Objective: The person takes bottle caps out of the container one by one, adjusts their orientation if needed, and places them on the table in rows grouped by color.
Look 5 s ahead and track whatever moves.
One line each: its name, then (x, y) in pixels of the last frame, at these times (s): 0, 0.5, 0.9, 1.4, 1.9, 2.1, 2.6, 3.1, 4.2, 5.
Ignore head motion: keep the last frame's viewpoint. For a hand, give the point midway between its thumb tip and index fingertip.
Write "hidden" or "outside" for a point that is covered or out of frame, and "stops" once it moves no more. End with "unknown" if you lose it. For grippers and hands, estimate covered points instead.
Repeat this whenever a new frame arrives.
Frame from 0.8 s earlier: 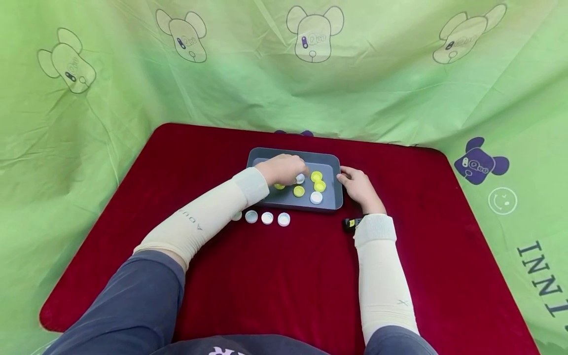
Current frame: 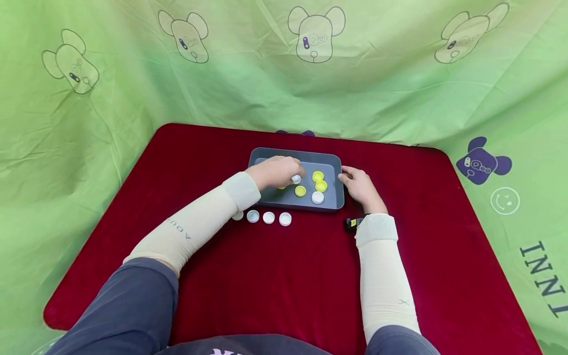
white bottle cap: (296, 179) (294, 183) (292, 184) (290, 185) (288, 186) (287, 187) (286, 190) (290, 196) (298, 210) (303, 215)
left hand: (303, 180) (301, 182) (299, 184) (297, 186) (295, 188) (294, 190) (294, 193) (296, 199) (306, 212) (312, 218)

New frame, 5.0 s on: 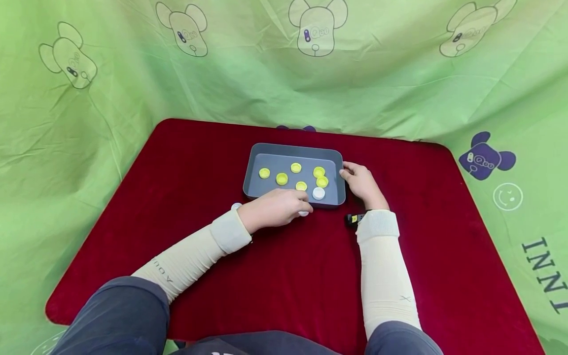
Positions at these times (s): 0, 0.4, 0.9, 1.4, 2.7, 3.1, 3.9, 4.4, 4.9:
left hand: (312, 215) (312, 217) (314, 223) (311, 222) (310, 221) (311, 215) (313, 194) (319, 189) (327, 190)

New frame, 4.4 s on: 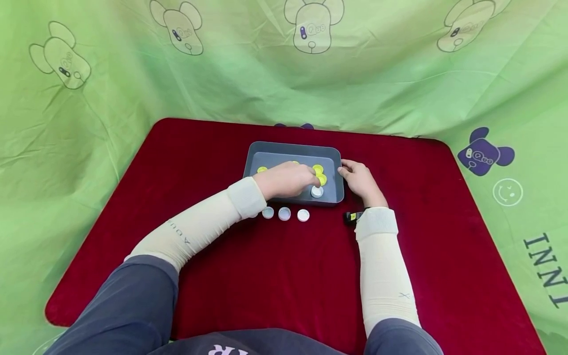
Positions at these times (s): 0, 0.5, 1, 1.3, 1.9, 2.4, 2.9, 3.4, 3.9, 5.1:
white bottle cap: (317, 191) (317, 192) (318, 192) (319, 193) (317, 193) (315, 194) (315, 193) (315, 193) (318, 198) (322, 210)
left hand: (317, 187) (325, 189) (328, 193) (327, 194) (325, 195) (323, 194) (324, 194) (324, 194) (326, 202) (332, 214)

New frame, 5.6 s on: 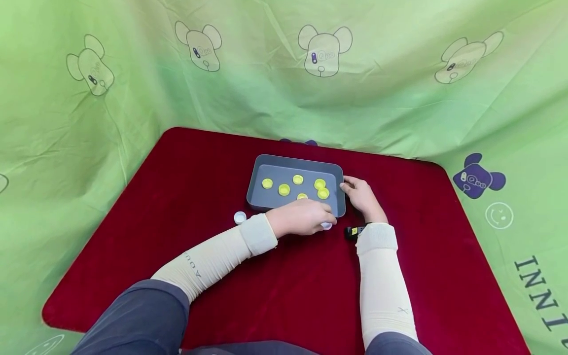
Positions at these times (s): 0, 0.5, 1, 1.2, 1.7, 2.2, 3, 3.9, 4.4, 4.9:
left hand: (335, 229) (335, 231) (333, 234) (333, 235) (332, 236) (332, 237) (331, 236) (319, 236) (309, 224) (291, 204)

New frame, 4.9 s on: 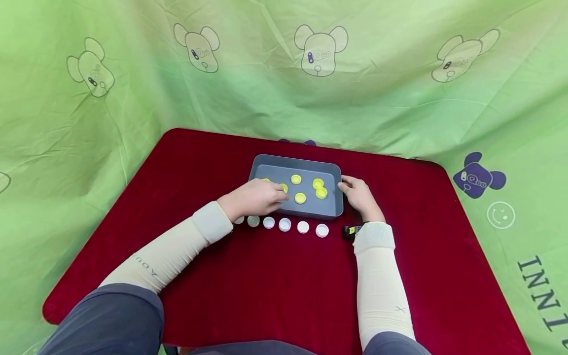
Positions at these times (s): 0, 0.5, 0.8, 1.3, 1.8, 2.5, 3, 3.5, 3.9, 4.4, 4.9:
yellow bottle cap: (266, 180) (266, 183) (267, 185) (267, 183) (266, 183) (266, 183) (267, 183) (264, 186) (260, 187) (257, 191) (252, 197)
left hand: (289, 203) (276, 192) (276, 189) (275, 185) (275, 185) (275, 186) (276, 187) (272, 188) (269, 190) (266, 194) (260, 198)

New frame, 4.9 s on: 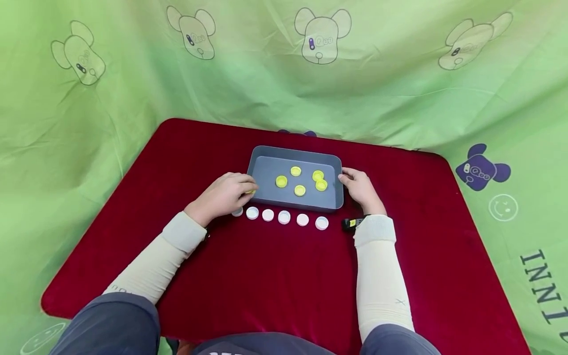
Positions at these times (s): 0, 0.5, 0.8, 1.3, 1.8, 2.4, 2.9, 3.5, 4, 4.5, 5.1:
yellow bottle cap: (251, 191) (242, 197) (238, 203) (237, 209) (232, 215) (231, 221) (229, 224) (228, 227) stops
left hand: (259, 192) (251, 198) (248, 204) (247, 210) (243, 217) (241, 225) stops

